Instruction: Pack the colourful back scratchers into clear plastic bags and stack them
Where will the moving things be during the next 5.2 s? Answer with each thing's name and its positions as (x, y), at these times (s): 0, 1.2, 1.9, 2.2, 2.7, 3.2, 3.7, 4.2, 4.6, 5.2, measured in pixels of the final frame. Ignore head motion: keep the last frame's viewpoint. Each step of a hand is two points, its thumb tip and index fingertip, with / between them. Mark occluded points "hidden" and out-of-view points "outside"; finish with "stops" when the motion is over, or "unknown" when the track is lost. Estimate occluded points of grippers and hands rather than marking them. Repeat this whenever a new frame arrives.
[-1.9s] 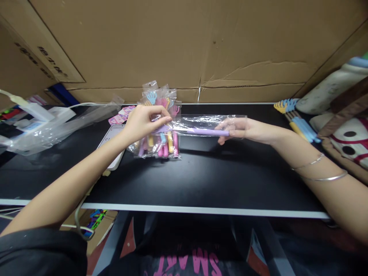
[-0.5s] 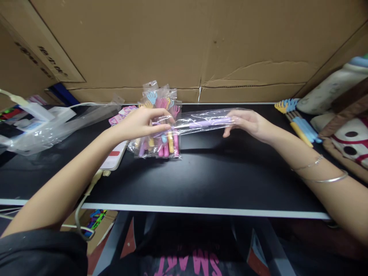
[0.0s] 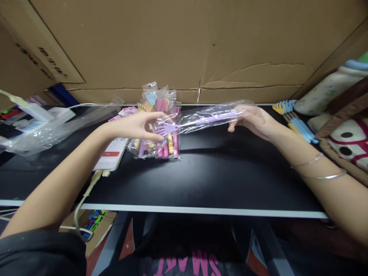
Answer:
purple back scratcher in clear plastic bag: (201, 120) (201, 120) (202, 123) (202, 122) (201, 122) (200, 122) (200, 120) (204, 121) (215, 111) (206, 137)
left hand: (165, 139)/(171, 124) (164, 134)/(167, 122) (164, 137)/(169, 125) (165, 136)/(169, 126) (165, 135)/(169, 124) (165, 132)/(170, 123) (168, 132)/(171, 121) (167, 120)/(173, 122) (170, 120)/(172, 118) (187, 106)/(189, 107)
right hand: (239, 112)/(231, 120) (236, 116)/(230, 119) (233, 120)/(227, 130) (233, 119)/(229, 131) (234, 120)/(231, 133) (230, 118)/(229, 133) (234, 118)/(232, 130) (237, 112)/(232, 128) (260, 105)/(246, 116) (211, 156)/(227, 156)

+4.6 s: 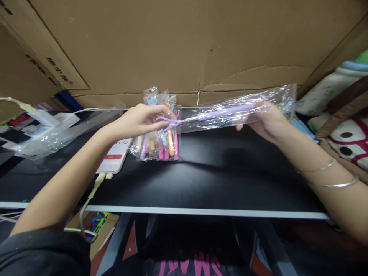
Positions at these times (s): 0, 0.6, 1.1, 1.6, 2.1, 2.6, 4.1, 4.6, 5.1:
purple back scratcher in clear plastic bag: (213, 114) (205, 139) (198, 146) (196, 145) stops
left hand: (170, 124)/(172, 121) (187, 109)/(188, 110) (191, 125)/(194, 121) (183, 153)/(186, 149) (184, 163)/(187, 157) (183, 161)/(187, 158) (192, 164)/(188, 166) (193, 162)/(188, 164) (191, 159)/(189, 160)
right hand: (255, 108)/(243, 119) (210, 158)/(226, 157) (196, 166)/(204, 168) (198, 163)/(201, 163) (202, 161)/(198, 165) (213, 169)/(202, 168) (204, 167)/(208, 167) (201, 163)/(207, 160) (203, 160)/(209, 157)

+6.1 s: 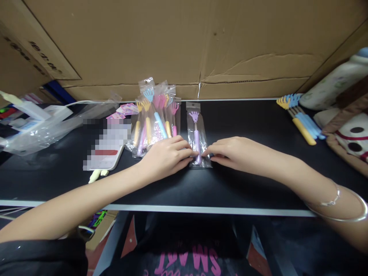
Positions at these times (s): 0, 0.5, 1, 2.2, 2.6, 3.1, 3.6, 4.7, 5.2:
left hand: (193, 157)/(196, 154) (191, 160)/(192, 158) (190, 161)/(191, 159) (186, 166)/(195, 160) (186, 165)/(195, 159) (191, 167)/(195, 156) (195, 161)/(192, 157) (194, 151)/(191, 150) (196, 164)/(200, 155)
right hand: (212, 156)/(204, 159) (214, 158)/(203, 159) (211, 160)/(203, 159) (217, 164)/(203, 161) (215, 159)/(203, 160) (210, 156)/(204, 160) (205, 153)/(204, 156) (202, 164)/(189, 156) (211, 156)/(203, 156)

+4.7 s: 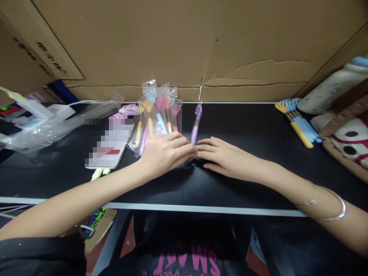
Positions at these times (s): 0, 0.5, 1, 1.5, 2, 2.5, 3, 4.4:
left hand: (195, 152)/(193, 151) (197, 164)/(201, 155) (195, 164)/(200, 153) (193, 160)/(193, 153) (194, 159)/(195, 152) (194, 159)/(194, 156) (193, 159)/(190, 155) (193, 161)/(189, 159)
right hand: (203, 164)/(190, 157) (212, 157)/(204, 157) (211, 148)/(205, 145) (208, 152)/(202, 151) (209, 153)/(201, 147) (208, 153)/(200, 148) (208, 152)/(200, 147) (209, 154)/(198, 145)

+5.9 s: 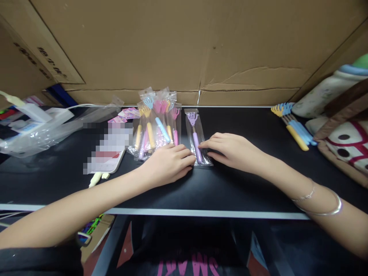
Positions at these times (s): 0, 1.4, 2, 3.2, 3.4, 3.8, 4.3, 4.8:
left hand: (191, 165)/(188, 163) (193, 167)/(195, 168) (195, 174)/(195, 176) (194, 173)/(206, 165) stops
right hand: (208, 151)/(200, 148) (206, 133)/(196, 133) (195, 128)/(186, 129) (201, 126)/(193, 115) (205, 118)/(201, 114) (204, 114)/(204, 112) (201, 114)/(204, 106) (201, 115)/(204, 105)

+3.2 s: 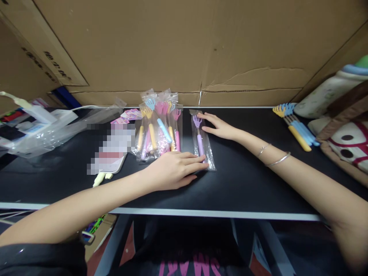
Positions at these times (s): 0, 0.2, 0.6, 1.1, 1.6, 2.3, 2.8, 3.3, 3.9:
right hand: (202, 127)/(195, 116) (206, 119)/(202, 114) (205, 115)/(205, 113) (202, 115)/(205, 107) (202, 116)/(205, 106) (204, 119)/(204, 108) (205, 117)/(206, 110) (203, 119)/(206, 112) (204, 120)/(206, 115)

